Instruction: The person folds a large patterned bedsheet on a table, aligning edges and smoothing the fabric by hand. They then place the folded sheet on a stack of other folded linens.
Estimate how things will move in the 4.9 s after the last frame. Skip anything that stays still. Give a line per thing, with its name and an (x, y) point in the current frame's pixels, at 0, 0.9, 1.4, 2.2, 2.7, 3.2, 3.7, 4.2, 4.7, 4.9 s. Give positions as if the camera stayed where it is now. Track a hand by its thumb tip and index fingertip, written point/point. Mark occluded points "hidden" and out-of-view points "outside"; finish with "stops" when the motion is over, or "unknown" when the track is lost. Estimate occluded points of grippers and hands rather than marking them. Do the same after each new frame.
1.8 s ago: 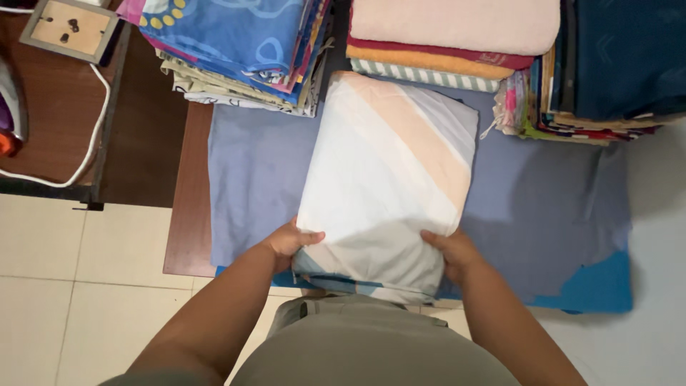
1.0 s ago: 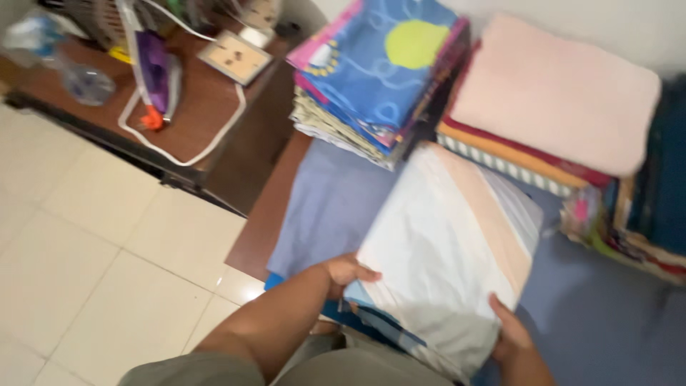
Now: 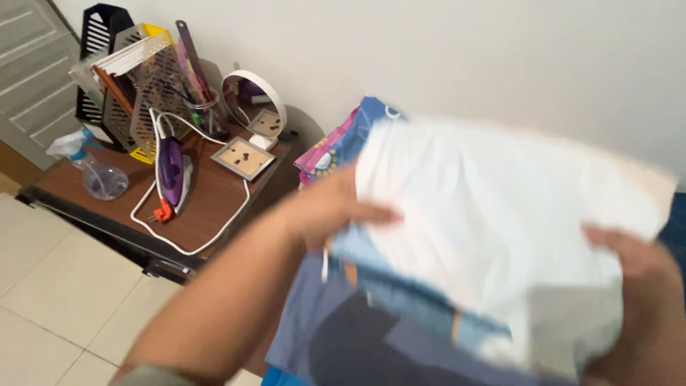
white bedsheet with peach stripe: (498, 241) (391, 158) (400, 140) (540, 337) (448, 339) (462, 334) (484, 343) (512, 302) (453, 343) (454, 339)
left hand: (397, 220)/(412, 171) (326, 155)/(328, 151) (347, 114)/(354, 105) (453, 256)/(467, 238) (370, 299)/(371, 291) (398, 316)/(398, 299) (451, 331)/(461, 311) (391, 312)/(411, 314) (358, 347)/(351, 321) (380, 328)/(356, 313)
right hand: (604, 215)/(577, 214) (424, 182)/(415, 186) (453, 136)/(446, 124) (670, 354)/(646, 350) outside (504, 332)/(503, 311) (561, 327)/(549, 311) outside outside/(522, 385) (461, 367)/(472, 338)

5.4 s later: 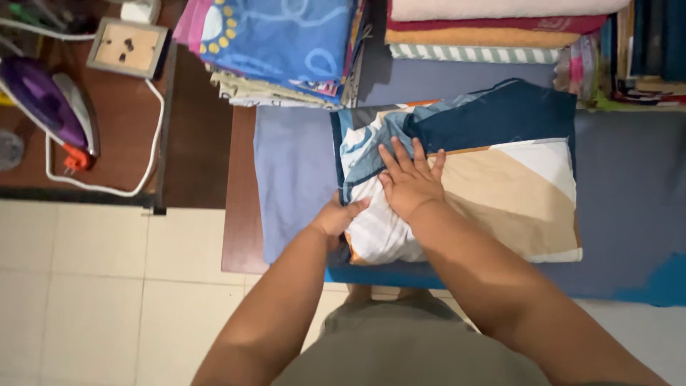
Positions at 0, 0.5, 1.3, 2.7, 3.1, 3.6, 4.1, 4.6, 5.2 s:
white bedsheet with peach stripe: (459, 177) (461, 185) (495, 205) (518, 181) (522, 175) (504, 184) (507, 193) (514, 200) (542, 153)
left hand: (371, 199)/(362, 189) (383, 210)/(368, 194) (442, 189)/(437, 200) (523, 235)/(549, 213) (498, 225)/(518, 201) (504, 219)/(520, 195) (509, 219)/(525, 197) (513, 218)/(527, 189) (474, 145)/(503, 146)
right hand: (382, 176)/(381, 146) (390, 286)/(417, 223) (481, 280)/(469, 262) (538, 240)/(535, 247) (484, 240)/(502, 207) (513, 242)/(533, 211) (573, 254)/(551, 247) (538, 257)/(526, 244) (552, 223)/(576, 179)

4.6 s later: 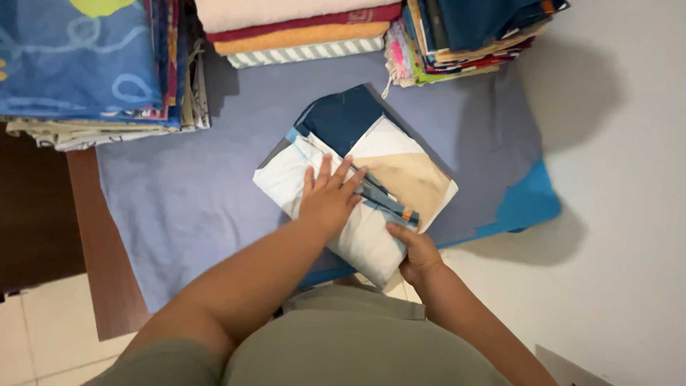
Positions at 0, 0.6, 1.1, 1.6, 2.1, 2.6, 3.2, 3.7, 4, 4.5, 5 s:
white bedsheet with peach stripe: (359, 180) (343, 132) (322, 143) (308, 162) (320, 171) (323, 173) (311, 170) (278, 173) (281, 116) outside outside
left hand: (361, 197)/(364, 168) (289, 138)/(327, 135) (260, 193)/(292, 187) (289, 154)/(261, 122) (314, 195)/(299, 166) (345, 229)/(355, 250) (330, 244)/(335, 227) (313, 253)/(302, 217) (262, 256)/(301, 206) outside outside
right hand: (390, 225)/(385, 217) (359, 190)/(364, 147) (342, 209)/(306, 199) (340, 143)/(336, 104) (332, 181)/(327, 152) (342, 99)/(353, 79) (351, 95)/(343, 82) (343, 173)/(327, 156) (390, 122)/(350, 112) outside (95, 0)/outside

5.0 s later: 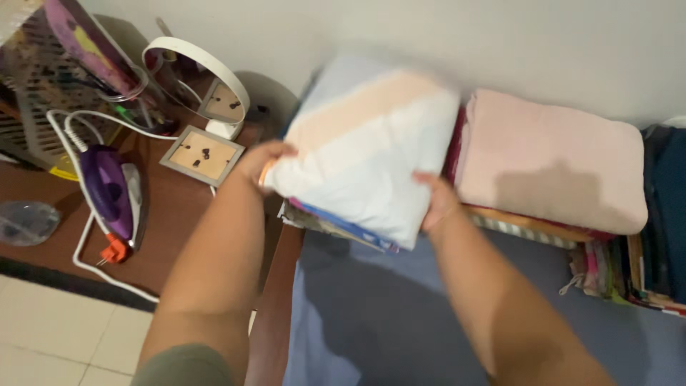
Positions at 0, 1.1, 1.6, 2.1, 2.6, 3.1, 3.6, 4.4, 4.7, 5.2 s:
white bedsheet with peach stripe: (367, 148) (354, 141) (346, 149) (362, 155) stops
folded navy cloth with chevrons: (669, 209) (669, 209) (669, 209) (669, 209) (669, 209) (669, 209) (669, 209) (683, 185) outside outside
left hand: (295, 148)/(303, 147) (366, 148)/(355, 121) (359, 158)/(347, 132) (374, 159)/(365, 133) (388, 219)/(393, 174) (388, 275)/(377, 240) (417, 382)/(407, 331) (494, 376)/(474, 342) (648, 368)/(607, 340) outside
right hand: (413, 173)/(402, 164) (372, 138)/(384, 111) (361, 150)/(370, 126) (425, 253)/(427, 226) (477, 330)/(491, 298) (633, 329)/(648, 322) outside (665, 280)/(659, 248) outside outside

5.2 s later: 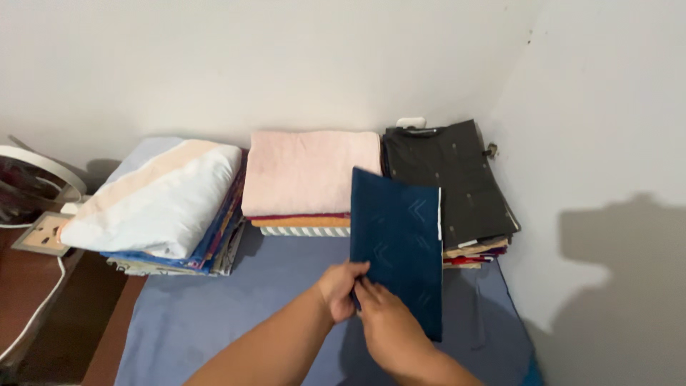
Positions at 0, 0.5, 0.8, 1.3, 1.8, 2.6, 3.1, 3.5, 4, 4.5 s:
folded navy cloth with chevrons: (399, 249) (373, 264) (334, 293) (236, 235) (158, 117) (176, 172) (159, 174) (154, 182) stops
left hand: (369, 258)/(382, 261) (332, 274)/(354, 277) (273, 291)/(293, 288) (105, 226)/(120, 221) (40, 158)/(54, 123) (98, 198)/(90, 190) (102, 200)/(85, 187) (148, 223)/(128, 205) (244, 280)/(220, 241) (268, 335)/(264, 289)
right hand: (361, 311)/(357, 280) (409, 296)/(391, 302) (380, 294)/(383, 296) (279, 211)/(283, 212) (161, 161)/(176, 141) (174, 207)/(186, 193) (192, 223)/(214, 214) (235, 228)/(241, 228) (340, 242)/(336, 243) (445, 244)/(439, 244)

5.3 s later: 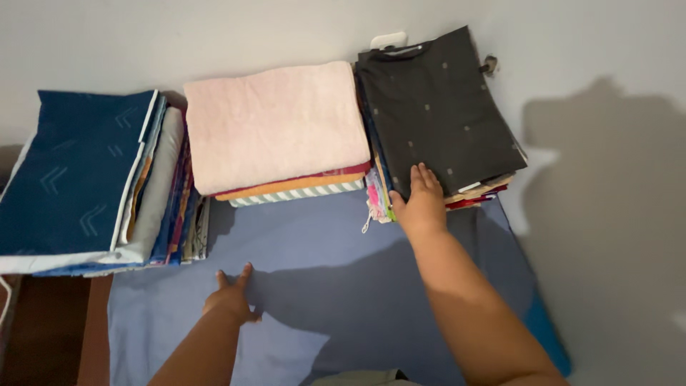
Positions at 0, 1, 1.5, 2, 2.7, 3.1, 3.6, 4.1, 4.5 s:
folded dark gray dotted cloth: (439, 113) (451, 104) (405, 180) (395, 202) (324, 258) (215, 313) (144, 150) (72, 121) (87, 155)
left hand: (257, 323)/(249, 263) (272, 295)/(260, 266) (368, 193)/(404, 205) (363, 221)/(385, 218) (243, 282)/(265, 244) (56, 377)/(96, 315) outside outside (2, 216)/outside
right hand: (396, 191)/(416, 166) (445, 152)/(444, 142) (381, 256)/(378, 237) (459, 237)/(450, 245) (390, 280)/(376, 255) (299, 322)/(289, 300) (200, 173)/(206, 162) (92, 191)/(108, 171) (104, 205)/(108, 182)

